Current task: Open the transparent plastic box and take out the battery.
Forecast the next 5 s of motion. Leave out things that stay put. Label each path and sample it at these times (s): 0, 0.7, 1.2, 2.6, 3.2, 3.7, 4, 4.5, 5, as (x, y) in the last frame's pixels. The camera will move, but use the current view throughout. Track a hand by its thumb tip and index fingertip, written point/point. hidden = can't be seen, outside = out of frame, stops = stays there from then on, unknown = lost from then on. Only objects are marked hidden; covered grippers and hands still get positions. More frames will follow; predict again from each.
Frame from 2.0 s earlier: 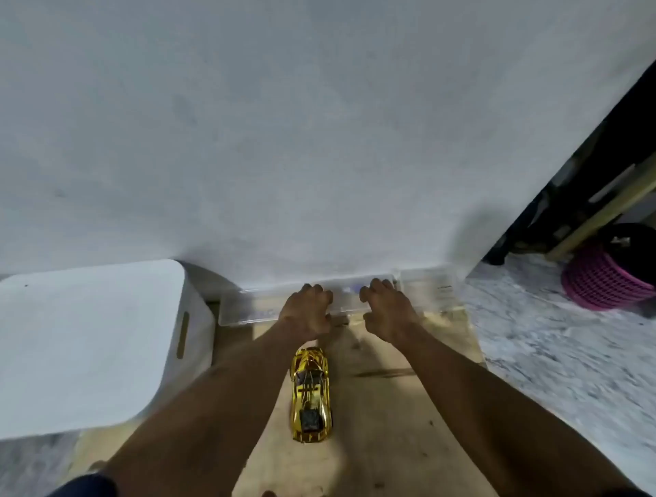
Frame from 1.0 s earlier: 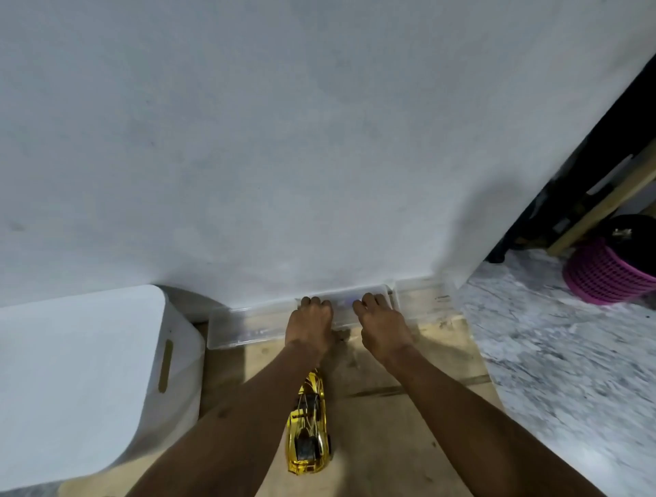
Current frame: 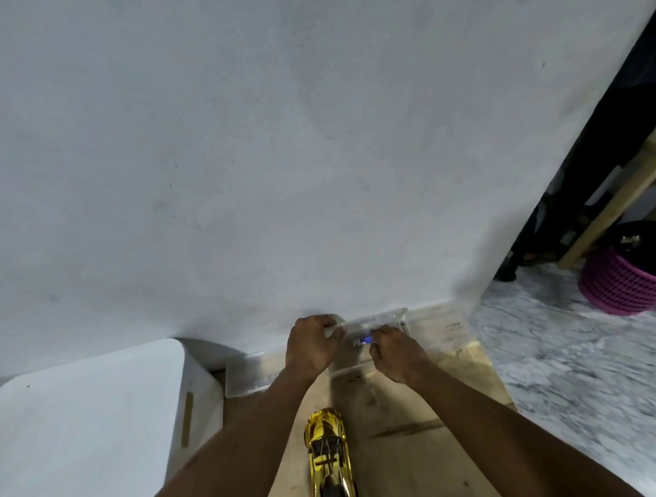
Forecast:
long transparent plastic box: (365, 340) (364, 339) (364, 337) (361, 340) (357, 346) stops
blue and white battery: (365, 340) (365, 340) (365, 340) (342, 353) hidden hidden hidden (356, 432) (355, 433)
left hand: (343, 326)/(339, 321) (343, 321)/(339, 319) (340, 321)/(338, 317) (338, 323)/(335, 317) (341, 355)/(339, 345) (336, 366)/(342, 351) (342, 371)/(341, 353) (328, 375)/(342, 344) (331, 371)/(331, 345)
right hand: (372, 342)/(370, 333) (352, 352)/(360, 345) (338, 368)/(345, 366) (346, 344)/(359, 346) (376, 347)/(372, 330) (377, 358)/(370, 331) (378, 358)/(371, 332) (375, 405)/(380, 399) (374, 406)/(377, 395)

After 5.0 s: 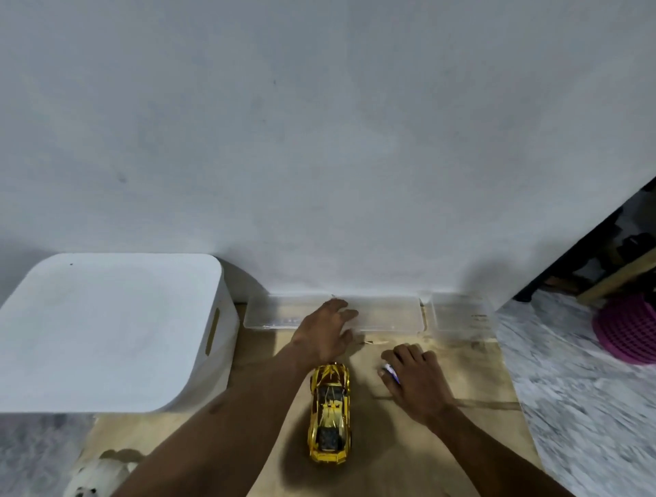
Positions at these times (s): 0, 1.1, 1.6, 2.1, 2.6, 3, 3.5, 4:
long transparent plastic box: (287, 313) (288, 311) (283, 311) (279, 307) (271, 304) (269, 312) (237, 349) (237, 349)
clear-handled screwdriver: hidden hidden (287, 322) (287, 322) (287, 317) (292, 335) (331, 360) (366, 352)
left hand: (352, 328)/(356, 304) (268, 321)/(279, 299) (269, 315)/(276, 295) (271, 294)/(273, 281) (269, 292)/(273, 284) (269, 299)/(274, 290) (286, 348)/(282, 320) (360, 422)/(326, 372)
right hand: (384, 371)/(387, 363) (314, 342)/(310, 324) (312, 340)/(307, 306) (306, 320)/(296, 315) (301, 315)/(293, 312) (315, 339)/(293, 328) (344, 361)/(334, 351) (374, 361)/(370, 345)

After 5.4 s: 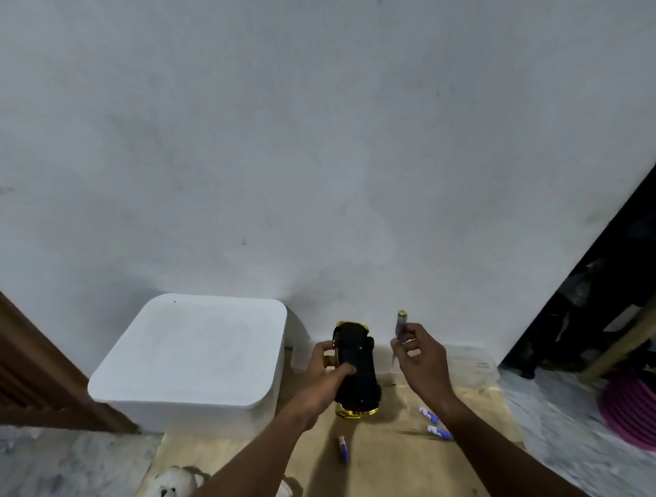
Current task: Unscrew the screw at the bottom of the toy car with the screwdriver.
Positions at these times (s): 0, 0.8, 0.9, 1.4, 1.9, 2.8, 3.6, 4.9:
gold toy car: (356, 371) (352, 366) (353, 369) (350, 369) (348, 367) (350, 366) (348, 369) (342, 364)
clear-handled screwdriver: (399, 334) (385, 308) (381, 309) (376, 311) (374, 311) (369, 316) (363, 320) (348, 305)
black battery cover: (357, 369) (354, 364) (355, 367) (352, 367) (351, 365) (351, 365) (349, 367) (343, 361)
left hand: (353, 369)/(344, 344) (350, 353)/(354, 342) (352, 356)/(356, 345) (352, 350)/(354, 345) (351, 346)/(351, 343) (352, 347)/(352, 343) (351, 347)/(351, 346) (341, 341)/(343, 337)
right hand: (395, 341)/(397, 336) (382, 314)/(396, 282) (378, 315)/(392, 282) (372, 319)/(388, 279) (372, 318)/(389, 280) (369, 324)/(380, 283) (364, 326)/(372, 287) (338, 296)/(345, 279)

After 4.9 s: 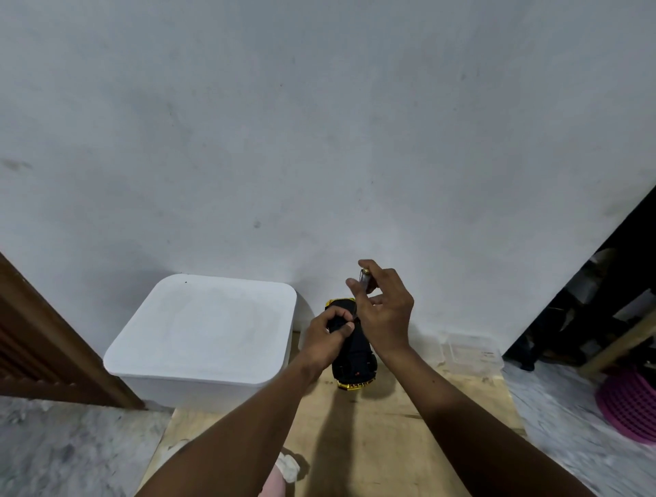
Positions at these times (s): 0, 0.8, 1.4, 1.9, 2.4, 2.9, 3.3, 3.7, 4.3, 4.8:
gold toy car: (351, 346) (343, 339) (342, 336) (339, 336) (341, 337) (342, 339) stops
black battery cover: (353, 343) (345, 337) (344, 334) (341, 334) (343, 335) (344, 337) stops
left hand: (352, 324)/(353, 320) (342, 320)/(343, 316) (340, 317)/(341, 314) (339, 317)/(340, 313) (338, 319)/(341, 316) (340, 321)/(342, 316) (339, 321)/(340, 319) (337, 324)/(340, 311) stops
right hand: (351, 279)/(360, 262) (350, 277)/(357, 256) stops

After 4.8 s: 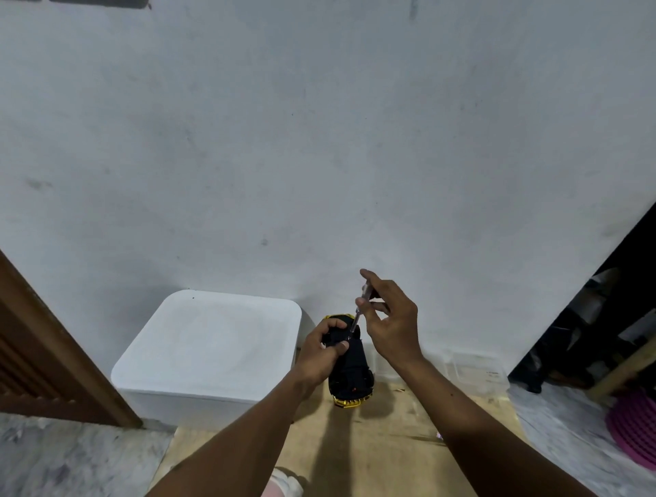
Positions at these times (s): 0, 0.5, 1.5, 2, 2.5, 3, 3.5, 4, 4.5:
gold toy car: (348, 361) (348, 360) (346, 357) (346, 359) (347, 359) (348, 361) (347, 363) (348, 371) (353, 384)
clear-handled screwdriver: (360, 308) (354, 307) (354, 301) (355, 300) (352, 303) (357, 302) (360, 307) (421, 408) (432, 484)
black battery cover: (351, 359) (350, 358) (348, 354) (348, 356) (348, 356) (350, 359) (349, 361) (351, 372) (357, 381)
left hand: (344, 344)/(347, 329) (344, 344)/(347, 327) (342, 341)/(345, 325) (342, 342)/(344, 325) (343, 341)/(346, 324) (342, 346)/(345, 329) (343, 347)/(346, 330) (346, 354)/(348, 339) (339, 345)/(351, 351)
right hand: (362, 299)/(363, 271) (351, 301)/(353, 277) (351, 301)/(358, 267) (359, 302)/(359, 265) (348, 304)/(354, 272) (358, 299)/(359, 266) (356, 301)/(362, 271) (420, 389)/(422, 364) (412, 467)/(418, 439)

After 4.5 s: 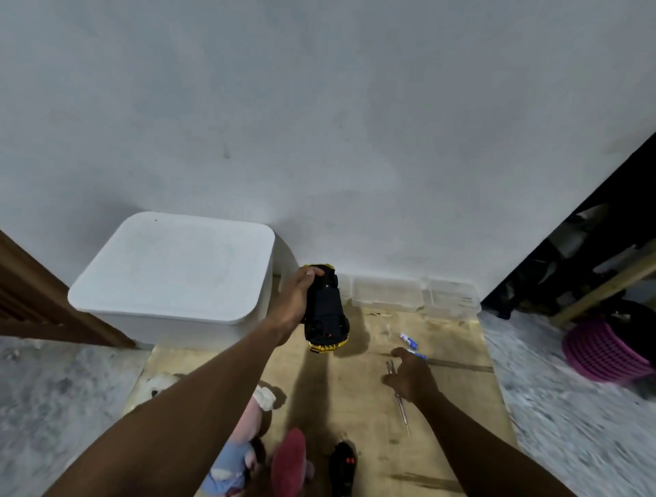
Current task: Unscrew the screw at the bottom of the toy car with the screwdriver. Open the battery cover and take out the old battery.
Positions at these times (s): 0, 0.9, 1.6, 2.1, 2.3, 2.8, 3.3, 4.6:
gold toy car: (325, 307) (322, 306) (317, 306) (322, 309) (329, 302) (329, 289) (328, 292) (320, 319)
black battery cover: (326, 303) (320, 297) (372, 387) (369, 392) stops
old blue and white battery: hidden hidden (317, 311) (324, 314) (331, 308) (334, 293) (333, 296) hidden
old blue and white battery: hidden hidden (316, 302) (322, 305) (329, 299) (332, 286) (330, 289) (321, 317)
left hand: (312, 271)/(325, 276) (299, 256)/(326, 274) (302, 281)/(320, 274) (304, 292)/(322, 276) (310, 285)/(326, 268) (318, 277)/(326, 252) (316, 278)/(326, 254) (307, 303)/(317, 283)
right hand: (381, 381)/(390, 358) (323, 300)/(327, 288) (383, 380)/(374, 381) (373, 358)/(368, 349) (361, 305)/(355, 301) (342, 292)/(342, 286) (338, 286)/(347, 284) (363, 338)/(351, 344)

